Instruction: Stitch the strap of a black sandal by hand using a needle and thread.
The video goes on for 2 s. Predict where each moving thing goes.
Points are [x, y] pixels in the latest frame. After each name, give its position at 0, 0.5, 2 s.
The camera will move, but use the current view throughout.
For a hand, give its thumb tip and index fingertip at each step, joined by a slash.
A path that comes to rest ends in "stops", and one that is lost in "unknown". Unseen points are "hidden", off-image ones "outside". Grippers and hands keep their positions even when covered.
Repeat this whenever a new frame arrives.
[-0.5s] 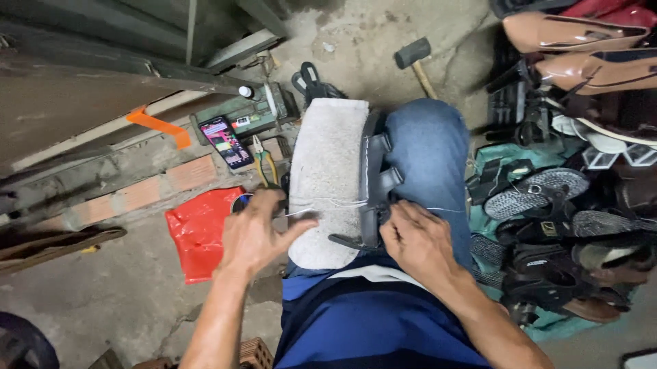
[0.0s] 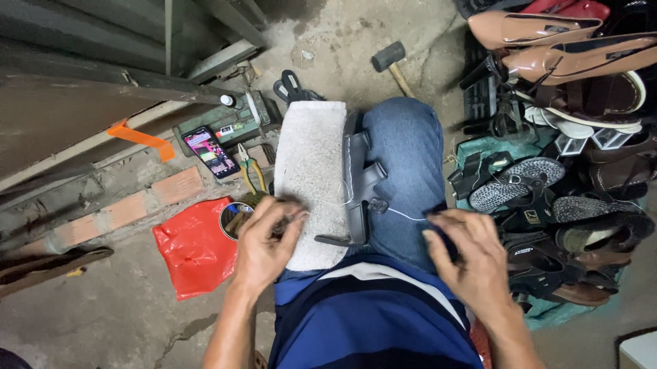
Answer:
left hand: [305, 217]/[302, 211] [334, 203]/[344, 197] [328, 222]/[336, 225]
right hand: [424, 240]/[430, 217] [347, 241]/[360, 215] [378, 224]/[389, 233]

